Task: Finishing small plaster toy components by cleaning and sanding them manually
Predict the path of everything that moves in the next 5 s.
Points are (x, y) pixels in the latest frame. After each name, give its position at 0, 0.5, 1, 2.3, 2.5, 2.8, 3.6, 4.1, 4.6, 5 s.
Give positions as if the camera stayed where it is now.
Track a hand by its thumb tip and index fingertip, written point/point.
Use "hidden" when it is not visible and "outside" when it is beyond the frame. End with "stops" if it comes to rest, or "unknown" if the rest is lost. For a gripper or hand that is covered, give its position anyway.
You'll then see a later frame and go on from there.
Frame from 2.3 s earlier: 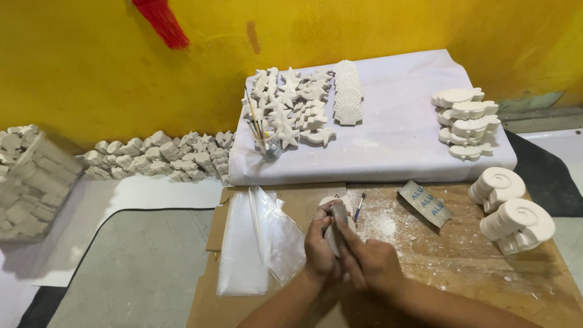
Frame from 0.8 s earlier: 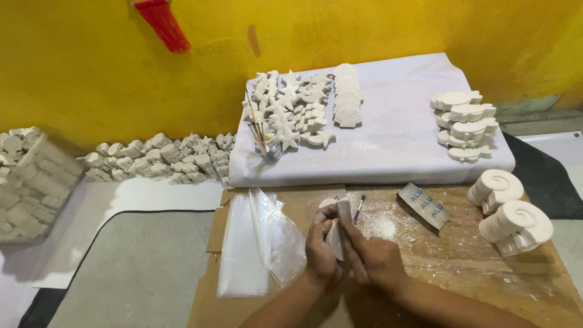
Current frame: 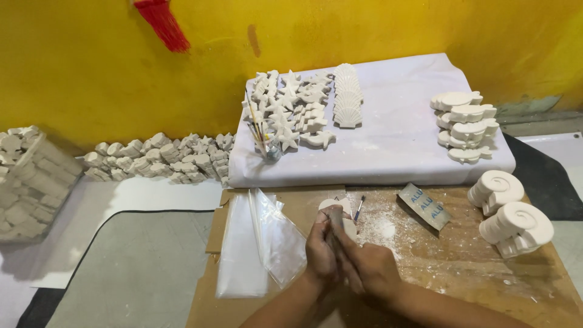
white plaster spiral shell: (332, 237) (337, 233) (330, 228) (330, 224) (326, 221) (320, 217) (318, 216) (333, 233) (332, 224) (333, 219)
folded sandpaper strip: (337, 221) (367, 193) (366, 194) (376, 195) (383, 185) (371, 192) (375, 202) stops
blue paintbrush: (358, 212) (358, 212) (358, 212) (358, 212) (358, 212) (358, 212) (344, 250) (350, 255) (354, 262) (360, 247)
left hand: (327, 219)/(341, 219) (324, 216)/(332, 206) (310, 210)/(327, 206) (317, 210)/(334, 199) (312, 209)/(327, 196) (304, 204)/(316, 192) (303, 208)/(324, 189) (303, 221)/(342, 202) (317, 213)/(338, 197) (327, 212)/(326, 188)
right hand: (342, 260)/(338, 226) (373, 214)/(365, 205) (380, 205)/(375, 213) (368, 206)/(380, 198) (383, 197)/(386, 190) (363, 215)/(361, 197) (351, 247)/(346, 243) (352, 243)/(335, 222) (347, 244)/(335, 225) (354, 238)/(346, 209)

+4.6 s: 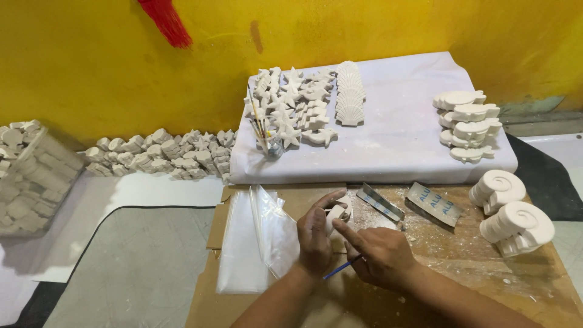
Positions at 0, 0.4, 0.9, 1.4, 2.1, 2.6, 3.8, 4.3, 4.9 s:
white plaster spiral shell: (334, 221) (335, 217) (349, 215) (354, 226) (342, 220) (349, 223) (347, 223) (343, 222) (341, 220)
blue paintbrush: (355, 260) (361, 245) (373, 230) (392, 228) (369, 242) (374, 251) (381, 256) (389, 256) (392, 254)
left hand: (319, 210)/(340, 195) (329, 209)/(328, 186) (341, 215)/(341, 188) (353, 214)/(363, 229) (334, 210)/(348, 203) (344, 223)/(361, 201) (357, 238)/(355, 199) (355, 235)/(351, 195) (350, 233)/(348, 192)
right hand: (349, 242)/(337, 223) (356, 236)/(348, 207) (353, 232)/(351, 211) (367, 215)/(360, 213) (350, 233)/(350, 208) (360, 229)/(356, 214) (355, 241)/(363, 224) (361, 238)/(369, 228) (360, 236)/(374, 234)

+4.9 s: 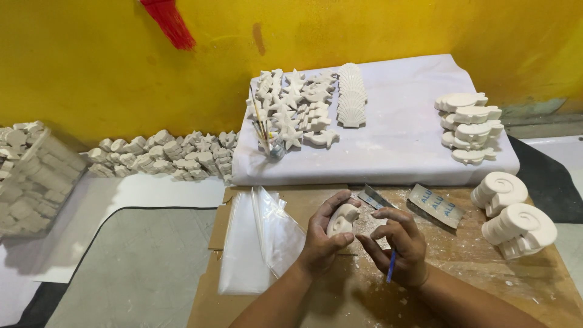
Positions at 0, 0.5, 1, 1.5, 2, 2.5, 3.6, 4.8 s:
blue paintbrush: (394, 256) (375, 233) (367, 242) (386, 252) (367, 248) (374, 246) (375, 260) (360, 263)
left hand: (351, 235)/(349, 194) (350, 232)/(348, 193) (356, 233)/(349, 195) (357, 231)/(343, 191) (338, 223)/(353, 202) (335, 210)/(359, 205) (339, 228)/(353, 199) (305, 201)/(349, 200)
right hand: (361, 238)/(375, 236) (371, 219)/(365, 194) (366, 230)/(355, 205) (375, 230)/(367, 225) (358, 229)/(351, 211) (361, 234)/(360, 202) (351, 240)/(355, 216) (346, 263)/(330, 238)

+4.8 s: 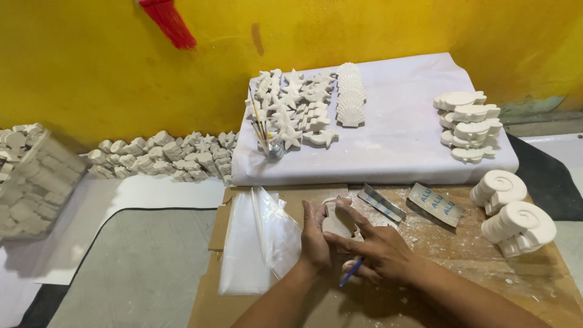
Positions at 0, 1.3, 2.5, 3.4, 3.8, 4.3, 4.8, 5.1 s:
white plaster spiral shell: (337, 222) (335, 221) (332, 219) (329, 213) stops
blue paintbrush: (359, 262) (352, 263) (351, 270) (394, 239) (392, 242) (392, 239) (385, 245) (389, 242)
left hand: (303, 201)/(348, 200) (316, 204)/(340, 200) (306, 200)/(333, 198) (315, 196)/(341, 198) (312, 208)/(334, 198) (309, 202)/(334, 197) (307, 207)/(333, 190) (310, 207)/(334, 190)
right hand: (345, 263)/(329, 238) (341, 263)/(323, 236) (338, 262)/(325, 234) (372, 228)/(364, 227) (368, 232)/(361, 230) (371, 233)/(361, 228) (366, 242)/(354, 235) (369, 235)/(357, 229)

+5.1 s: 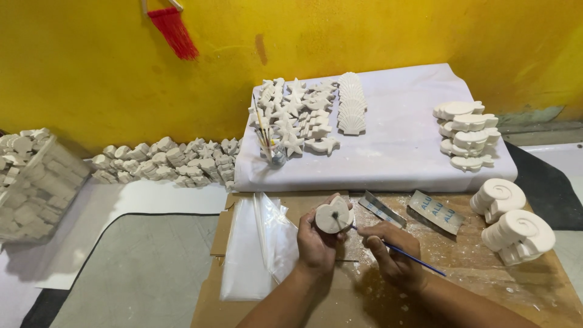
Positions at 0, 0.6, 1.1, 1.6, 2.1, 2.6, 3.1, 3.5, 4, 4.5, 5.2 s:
blue paintbrush: (391, 246) (397, 244) (387, 250) (393, 244) (407, 241) (403, 246) (405, 248) (413, 244) (393, 251) (396, 249) (392, 253)
left hand: (313, 211)/(337, 195) (312, 204)/(335, 192) (314, 203)/(346, 199) (323, 205)/(347, 200) (329, 208)/(341, 202) (342, 220)/(341, 200) (345, 226)/(336, 196) (344, 226)/(335, 195) (323, 210)/(349, 204) stops
right hand: (371, 239)/(360, 233) (380, 237)/(368, 243) (370, 245)/(357, 242) (377, 237)/(368, 229) (391, 229)/(378, 228) (388, 236)/(374, 238) (389, 240)/(373, 241) (397, 234)/(382, 241) (377, 245)/(364, 239) (379, 243)/(366, 241) (373, 248)/(362, 243)

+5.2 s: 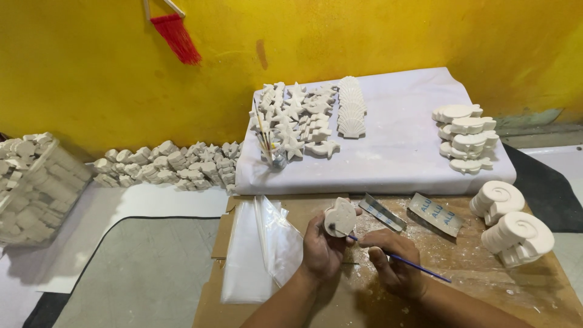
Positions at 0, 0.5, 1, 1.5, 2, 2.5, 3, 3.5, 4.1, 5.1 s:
blue paintbrush: (392, 255) (407, 245) (405, 246) (413, 241) (403, 250) (406, 245) stops
left hand: (322, 211)/(348, 204) (317, 209)/(340, 207) (325, 212)/(347, 202) (357, 227)/(329, 194) (355, 230)/(334, 199) (358, 228)/(332, 198) (351, 231)/(333, 197) (352, 230)/(336, 201) (350, 233)/(334, 200) (357, 230)/(337, 201)
right hand: (374, 250)/(362, 245) (393, 236)/(380, 243) (390, 239)/(376, 243) (403, 235)/(385, 225) (382, 242)/(369, 235) (390, 237)/(375, 232) (393, 237)/(378, 241) (387, 242)/(374, 244) (387, 243)/(373, 243) (387, 237)/(378, 223)

